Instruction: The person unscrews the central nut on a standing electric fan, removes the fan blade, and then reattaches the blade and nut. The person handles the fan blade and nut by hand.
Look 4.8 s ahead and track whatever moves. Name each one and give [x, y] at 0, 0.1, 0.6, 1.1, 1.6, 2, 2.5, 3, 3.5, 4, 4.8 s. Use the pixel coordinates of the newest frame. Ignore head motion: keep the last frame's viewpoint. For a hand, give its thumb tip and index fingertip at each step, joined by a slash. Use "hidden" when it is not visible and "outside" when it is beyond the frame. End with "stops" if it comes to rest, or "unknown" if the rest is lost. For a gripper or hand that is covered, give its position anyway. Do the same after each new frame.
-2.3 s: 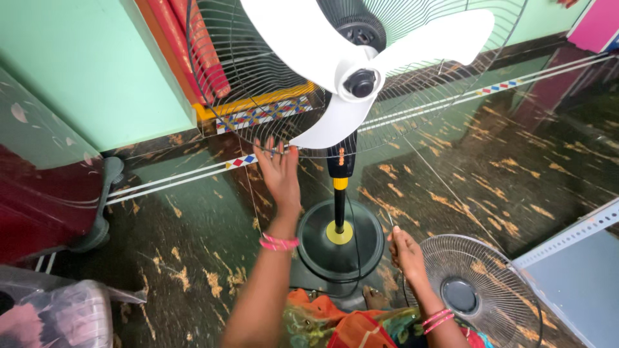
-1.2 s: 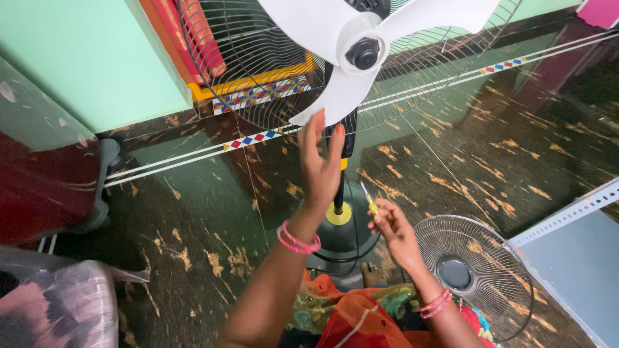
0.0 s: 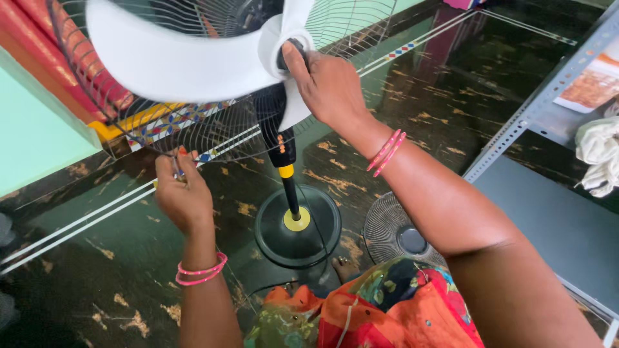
white three-blade fan propeller: [277, 46] [274, 44] [280, 36] [272, 40] [270, 39] [271, 37] [272, 35] [266, 39] [268, 29] [265, 35] [251, 44]
black blade nut: [290, 55] [284, 56] [290, 53] [286, 52] [285, 48] [284, 52] [288, 44] [284, 49] [286, 42] [282, 43] [256, 50]
small yellow screwdriver: [179, 174] [177, 173] [198, 128] [220, 79] [227, 80] [229, 78] [233, 83] [221, 92] [227, 88] [228, 88] [218, 109]
left hand: [181, 154]/[183, 156] [182, 153]/[184, 157] [220, 127]/[198, 107] [248, 55]/[252, 83] [249, 55]/[251, 65] [251, 57]/[253, 62] [254, 59]/[255, 64] [246, 63]/[247, 64] [245, 60]/[248, 59] [243, 60]/[245, 60] [233, 79]/[235, 79]
right hand: [285, 53]/[307, 76] [292, 45]/[304, 88] [299, 38]/[297, 80] [277, 58]/[298, 81] [276, 61]/[303, 67] [285, 41]/[290, 78] [279, 53]/[300, 70] [280, 55]/[304, 59] [270, 44]/[295, 58] [270, 53]/[299, 55] [307, 29]/[304, 9]

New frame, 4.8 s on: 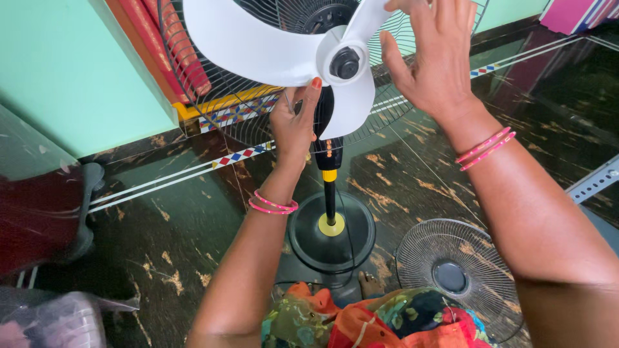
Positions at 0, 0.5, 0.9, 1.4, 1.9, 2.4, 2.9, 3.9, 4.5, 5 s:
white three-blade fan propeller: [337, 50] [338, 44] [334, 45] [335, 44] [336, 40] [334, 39] [331, 40] [341, 41] [353, 47] [355, 48]
small yellow screwdriver: [293, 108] [307, 134] [315, 118] [315, 117] [320, 124] [319, 124] [317, 127] [295, 164] [243, 155] [241, 150]
left hand: [313, 82]/[313, 81] [314, 69]/[322, 77] [308, 56]/[329, 69] [309, 54]/[322, 73] [311, 56]/[329, 73] [328, 64]/[327, 80] [322, 61]/[324, 74] [306, 136]/[313, 127] [248, 132]/[240, 122] [249, 127]/[245, 122]
right hand: [397, 41]/[400, 21] [368, 50]/[364, 35] [357, 52]/[341, 41] [355, 65]/[344, 41] [354, 62]/[349, 33] [352, 62]/[353, 37] [359, 60]/[353, 44] [353, 74]/[375, 52] [415, 50]/[403, 11] [414, 110]/[396, 106]

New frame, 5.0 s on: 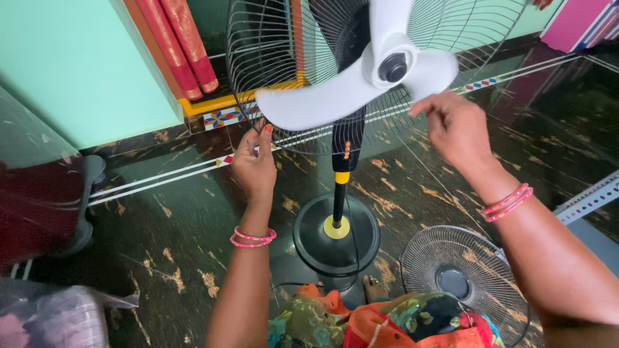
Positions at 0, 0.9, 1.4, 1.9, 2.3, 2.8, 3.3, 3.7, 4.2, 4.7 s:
white three-blade fan propeller: [386, 54] [386, 54] [371, 62] [372, 59] [372, 59] [372, 58] [373, 58] stops
small yellow screwdriver: [256, 151] [250, 154] [252, 156] [251, 159] [250, 160] [253, 160] [256, 163] [252, 164] [273, 193] hidden
left hand: [266, 129]/[262, 123] [259, 131]/[254, 120] [260, 134]/[255, 123] [261, 134]/[255, 124] [261, 137]/[253, 123] [262, 142]/[253, 129] [266, 143]/[262, 133] [262, 144]/[262, 136] [278, 169]/[285, 158] [352, 209]/[356, 212]
right hand: [434, 119]/[416, 114] [396, 146]/[369, 129] [478, 59]/[472, 61] [406, 207]/[386, 217] [385, 171]/[363, 151] unknown

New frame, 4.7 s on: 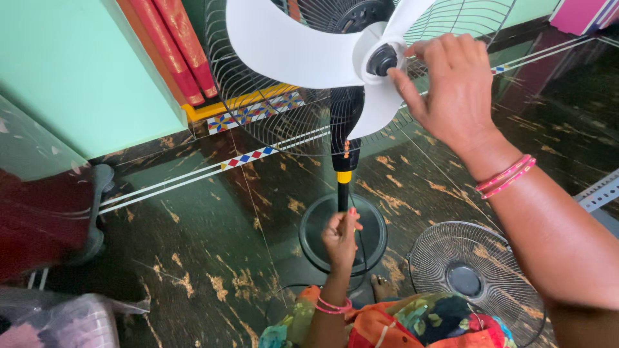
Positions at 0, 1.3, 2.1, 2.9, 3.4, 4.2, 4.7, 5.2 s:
black blade nut: [383, 61] [398, 68] [390, 60] [388, 61] [386, 59] [389, 60] [391, 64] [387, 67]
small yellow screwdriver: hidden [285, 100] [296, 100] [296, 103] [298, 105] [307, 104] [305, 107] [304, 109]
left hand: [350, 213]/[355, 216] [307, 71]/[320, 88] [314, 73]/[323, 75] [316, 74]/[325, 76] [316, 80]/[321, 75] [326, 80]/[330, 81] [324, 83]/[331, 78] [322, 84]/[325, 77]
right hand: [396, 73]/[415, 55] [372, 77]/[402, 64] [378, 76]/[403, 52] [381, 72]/[406, 74] [377, 67]/[400, 72] [400, 48]/[397, 85] [387, 79]/[406, 51] [391, 76]/[409, 59]

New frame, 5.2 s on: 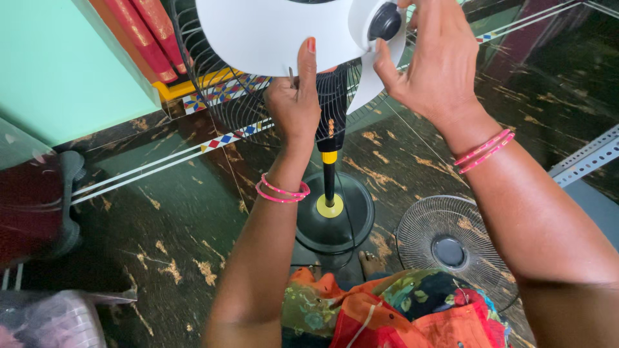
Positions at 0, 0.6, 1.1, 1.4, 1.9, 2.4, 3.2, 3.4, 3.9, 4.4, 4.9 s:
white three-blade fan propeller: [364, 19] [359, 21] [359, 20] [357, 21] [361, 23] [363, 22] [398, 45] [442, 60] [417, 141] [375, 101] [368, 43]
black blade nut: [385, 22] [379, 22] [382, 20] [381, 22] [388, 34] [418, 63] [459, 73] [466, 113] [431, 173] [462, 155] [465, 84]
small yellow screwdriver: [292, 79] [288, 80] [288, 79] [286, 79] [285, 80] [281, 99] [284, 111] [312, 133] [303, 117] [295, 105] [278, 70]
left hand: [311, 50]/[314, 43] [308, 51]/[314, 46] [307, 48]/[316, 49] [305, 50]/[308, 44] [306, 52]/[311, 43] [287, 44]/[309, 59] [314, 88]/[316, 83] [355, 122]/[337, 79] [381, 119]/[364, 116] [331, 99]/[323, 127] [316, 56]/[314, 74]
right hand: [387, 38]/[407, 18] [383, 32]/[406, 22] [389, 36]/[405, 15] [384, 38]/[405, 29] [379, 40]/[401, 21] [414, 40]/[413, 23] [430, 56]/[431, 58] [464, 91]/[453, 90] [448, 156]/[419, 157] [499, 115]/[458, 118] [488, 55]/[470, 53]

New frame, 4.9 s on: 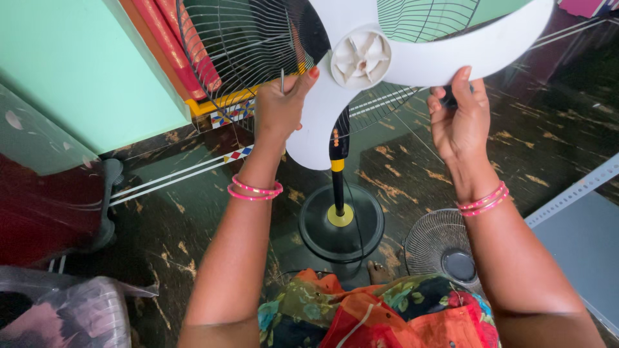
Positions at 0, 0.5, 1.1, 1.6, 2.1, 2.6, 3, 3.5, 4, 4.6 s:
white three-blade fan propeller: [361, 60] [349, 39] [335, 50] [354, 94] [368, 170] [380, 173] [368, 102] [352, 50] [337, 42] [337, 47]
black blade nut: [450, 96] [424, 73] [412, 77] [444, 113] [435, 141] [425, 170] [413, 103] [397, 59] [382, 47] [388, 54]
small yellow screwdriver: [282, 83] [280, 65] [271, 72] [282, 126] [313, 199] [319, 241] [305, 178] [282, 105] [274, 96] [273, 105]
left hand: [315, 71]/[315, 87] [308, 52]/[304, 78] [297, 58]/[290, 66] [311, 114]/[310, 118] [336, 195]/[344, 212] [332, 190]/[346, 200] [317, 124]/[319, 127] [299, 55]/[300, 80] [290, 46]/[291, 61] [286, 50]/[287, 60]
right hand: [469, 70]/[454, 69] [437, 45]/[424, 49] [426, 53]/[413, 57] [464, 89]/[448, 89] [482, 160]/[455, 124] [390, 169]/[400, 147] [376, 106]/[382, 94] [365, 64]/[370, 51] [353, 50]/[357, 31] [355, 48]/[355, 46]

